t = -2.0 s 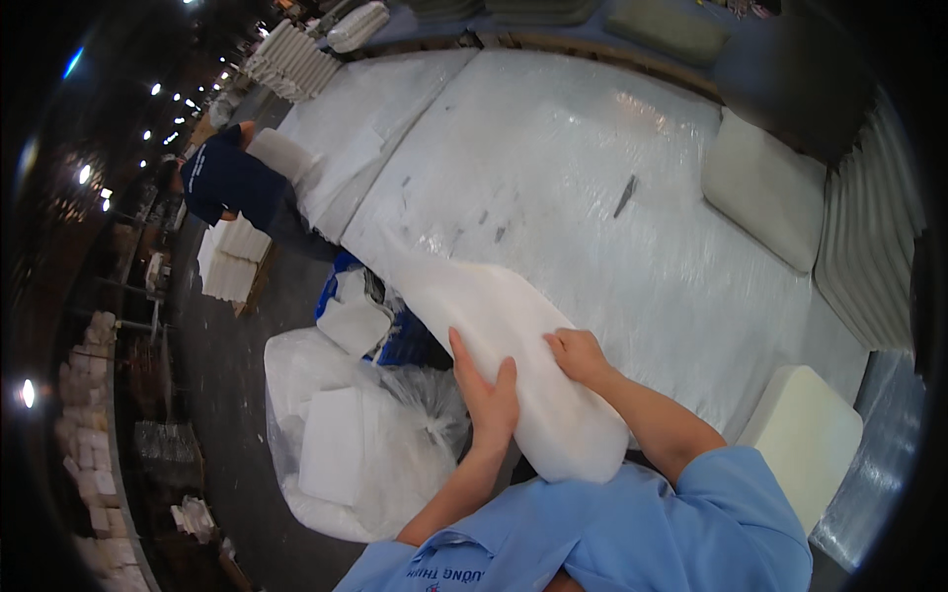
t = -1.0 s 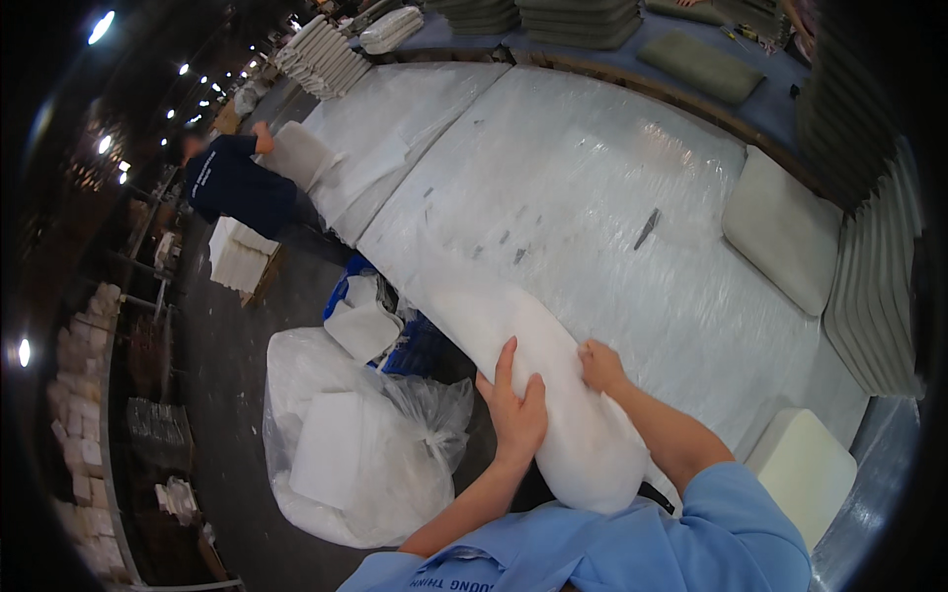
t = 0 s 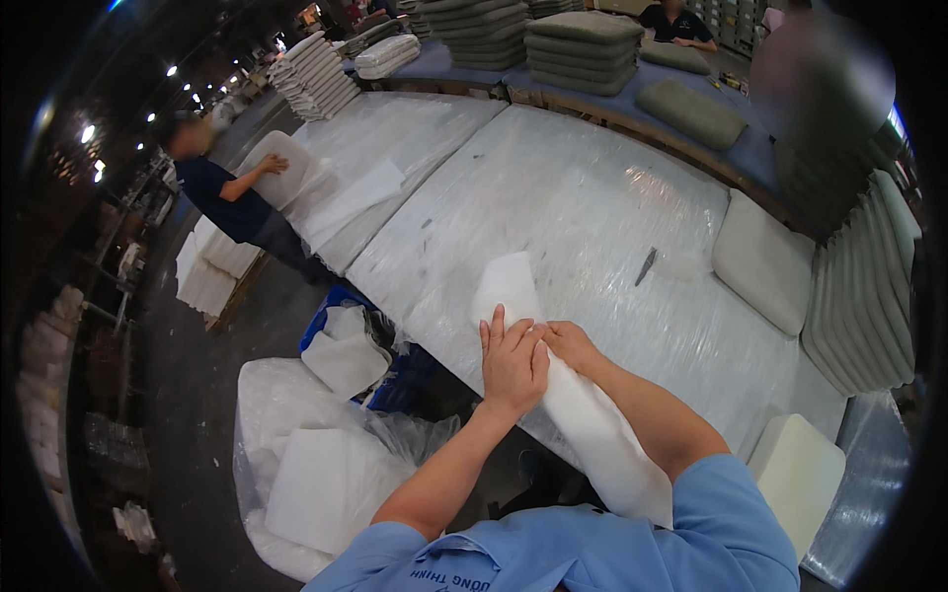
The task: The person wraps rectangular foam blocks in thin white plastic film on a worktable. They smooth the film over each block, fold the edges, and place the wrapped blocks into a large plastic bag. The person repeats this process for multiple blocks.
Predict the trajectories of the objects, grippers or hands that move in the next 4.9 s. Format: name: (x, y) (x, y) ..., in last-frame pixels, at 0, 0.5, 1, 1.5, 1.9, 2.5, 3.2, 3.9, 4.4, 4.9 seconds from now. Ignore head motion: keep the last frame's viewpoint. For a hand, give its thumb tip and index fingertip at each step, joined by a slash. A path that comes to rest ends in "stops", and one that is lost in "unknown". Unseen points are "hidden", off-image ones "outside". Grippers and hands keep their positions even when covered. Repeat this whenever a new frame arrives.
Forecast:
foam cushion wrapped in white batting: (578, 403) (583, 389) (591, 374) (577, 382) (564, 372) (561, 355) (576, 368) (560, 379) (557, 387) (565, 393)
left hand: (543, 347)/(545, 331) (556, 344)/(555, 335) (553, 335)/(554, 313) (537, 328)/(542, 317) (536, 336)/(541, 324) (502, 298)/(516, 283) (530, 313)/(543, 324) (503, 323)/(513, 314) (508, 325)/(525, 316) (522, 316)/(538, 320)
right hand: (541, 328)/(542, 342) (533, 284)/(531, 300) (541, 305)/(540, 293) (553, 335)/(553, 328) (530, 295)/(531, 312) (553, 304)/(563, 320) (551, 292)/(559, 311) (550, 335)/(556, 351) (561, 355)/(560, 357) (561, 333)/(565, 353)

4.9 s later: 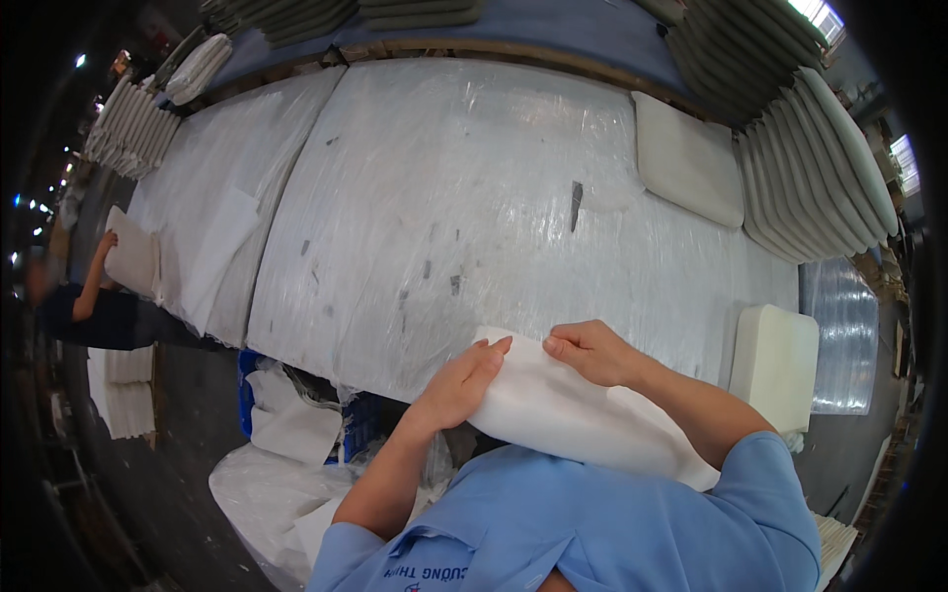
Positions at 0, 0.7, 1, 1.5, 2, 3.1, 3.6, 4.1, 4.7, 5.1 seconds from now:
foam cushion wrapped in white batting: (581, 417) (587, 429) (603, 423) (620, 418) (623, 396) (681, 419) (659, 408) (640, 448) (598, 402) (607, 465)
left hand: (496, 357)/(508, 343) (522, 385)/(523, 342) (521, 374)/(524, 329) (515, 350)/(520, 311) (618, 400)/(639, 342) (586, 407)/(599, 320) (550, 412)/(561, 346) (608, 425)/(539, 342) (567, 427)/(536, 355) (519, 445)/(498, 388)
right hand: (546, 353)/(555, 367) (528, 367)/(523, 354) (580, 377)/(577, 368) (623, 405)/(621, 391) (668, 393)/(661, 367) (712, 425)/(679, 388) (627, 354)/(616, 332) (605, 355)/(579, 365) (530, 336)/(533, 325) (582, 428)/(557, 405)

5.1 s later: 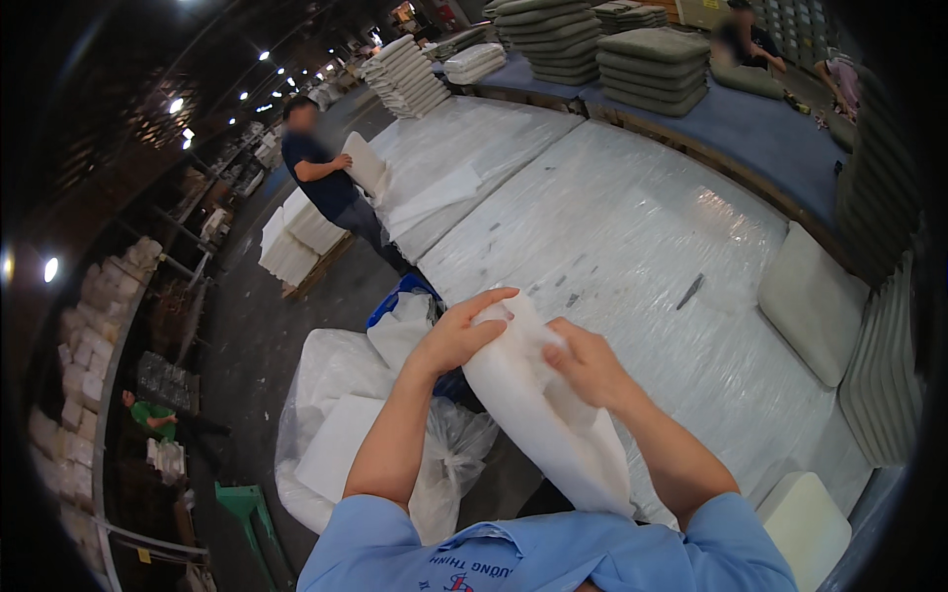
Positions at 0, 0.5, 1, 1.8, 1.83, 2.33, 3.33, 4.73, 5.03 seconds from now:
foam cushion wrapped in white batting: (545, 411) (543, 421) (559, 421) (591, 406) (584, 405) (631, 397) (720, 511) (670, 465) (680, 485)
small scrap of white batting: (560, 370) (565, 360) (588, 396) (665, 445) (666, 450) outside hidden hidden hidden
left hand: (499, 328)/(514, 295) (508, 347)/(501, 279) (513, 351)/(504, 277) (574, 272)/(593, 248) (578, 265)/(598, 246) (592, 295)/(608, 261) (697, 511)/(739, 480) (581, 401)/(603, 359) (604, 454)/(658, 391)
right hand: (540, 348)/(542, 338) (559, 341)/(564, 348) (576, 357)/(583, 363) (687, 413)/(685, 412) (696, 413)/(695, 411) outside outside (703, 546)/(738, 526) (696, 563)/(742, 536)

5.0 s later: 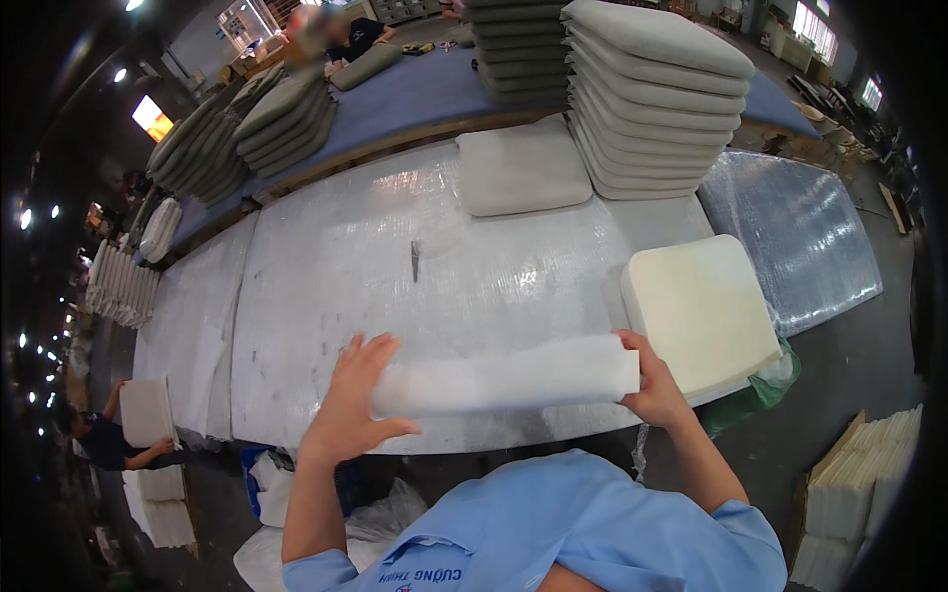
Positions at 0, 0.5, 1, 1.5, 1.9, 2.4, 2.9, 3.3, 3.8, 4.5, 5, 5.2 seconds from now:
foam cushion wrapped in white batting: (504, 379) (505, 416) (497, 410) (484, 382) (481, 409) (477, 408) (477, 407) (486, 394) (484, 404) stops
left hand: (418, 424)/(398, 348) (499, 428)/(497, 415) (498, 390)/(490, 391) (477, 409)/(447, 398) (572, 417)/(502, 418) (566, 427)/(508, 415) (561, 429)/(508, 413) (560, 419)/(504, 399) (523, 415)/(465, 400) (520, 409)/(461, 394) (459, 405)/(407, 387) (460, 399)/(411, 378)
right hand: (608, 397)/(615, 343) (594, 416)/(591, 398) (590, 371)/(592, 376) (574, 335)/(575, 349) (563, 391)/(563, 410) (538, 411)/(553, 412) (521, 407)/(534, 405) (493, 386)/(505, 390) (493, 391)/(506, 390) (463, 376)/(478, 386) (436, 379)/(457, 388) (437, 371)/(457, 382)

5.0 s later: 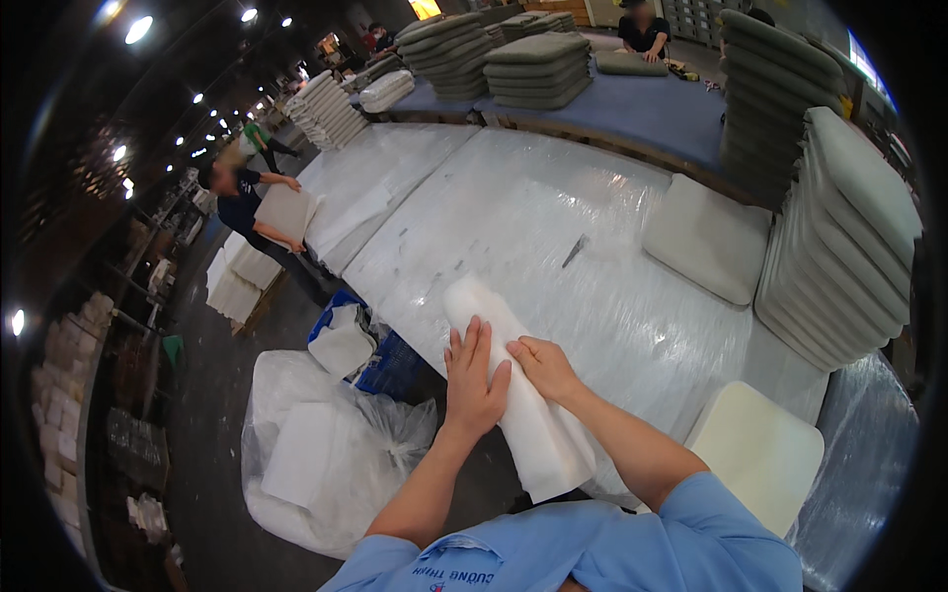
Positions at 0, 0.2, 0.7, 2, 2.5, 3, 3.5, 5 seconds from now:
foam cushion wrapped in white batting: (520, 388) (522, 386) (528, 385) (513, 391) (501, 395) (518, 351) (520, 378) (534, 369)
left hand: (506, 371)/(485, 330) (511, 368)/(493, 326) (514, 366)/(495, 322) (464, 360)/(453, 328) (500, 384)/(517, 375) (500, 374)/(515, 362) (503, 398)/(489, 366) (539, 422)/(537, 386)
right hand: (511, 343)/(521, 362) (517, 338)/(526, 359) (504, 314)/(506, 334) (534, 383)/(536, 382) (491, 339)/(490, 338) (538, 354)/(533, 357) (552, 406)/(552, 403) (574, 417)/(570, 426)

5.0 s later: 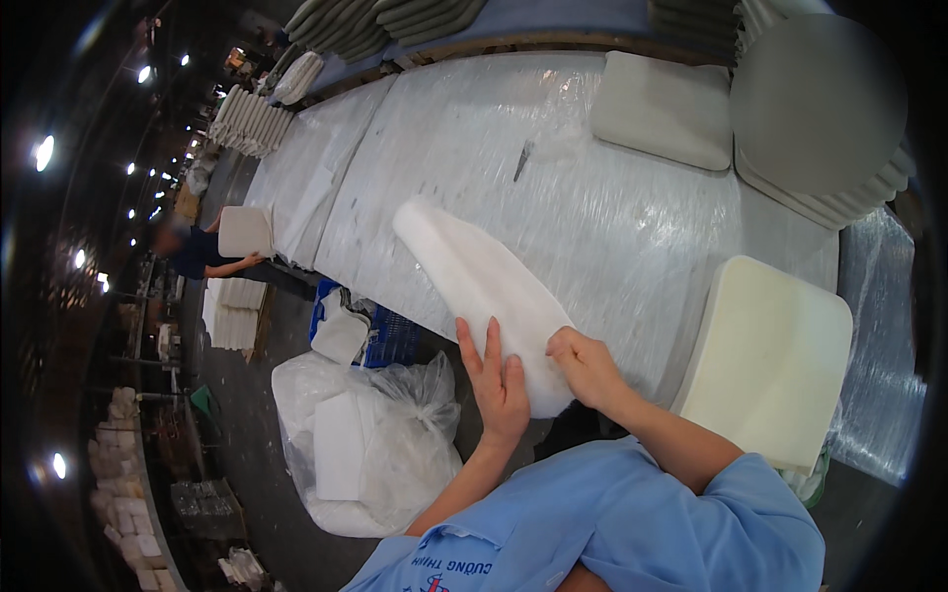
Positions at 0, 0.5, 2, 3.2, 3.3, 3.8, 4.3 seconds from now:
foam cushion wrapped in white batting: (489, 303) (488, 313) (475, 312) stops
left hand: (511, 360)/(496, 322) (505, 372)/(478, 336) (501, 382)/(484, 344) (502, 383)/(476, 343) stops
right hand: (551, 344)/(553, 352) (514, 357)/(524, 371) (471, 303)/(484, 315) (511, 315)/(517, 314) (513, 343)/(517, 346) (510, 343)/(522, 353) (503, 324)/(503, 322)

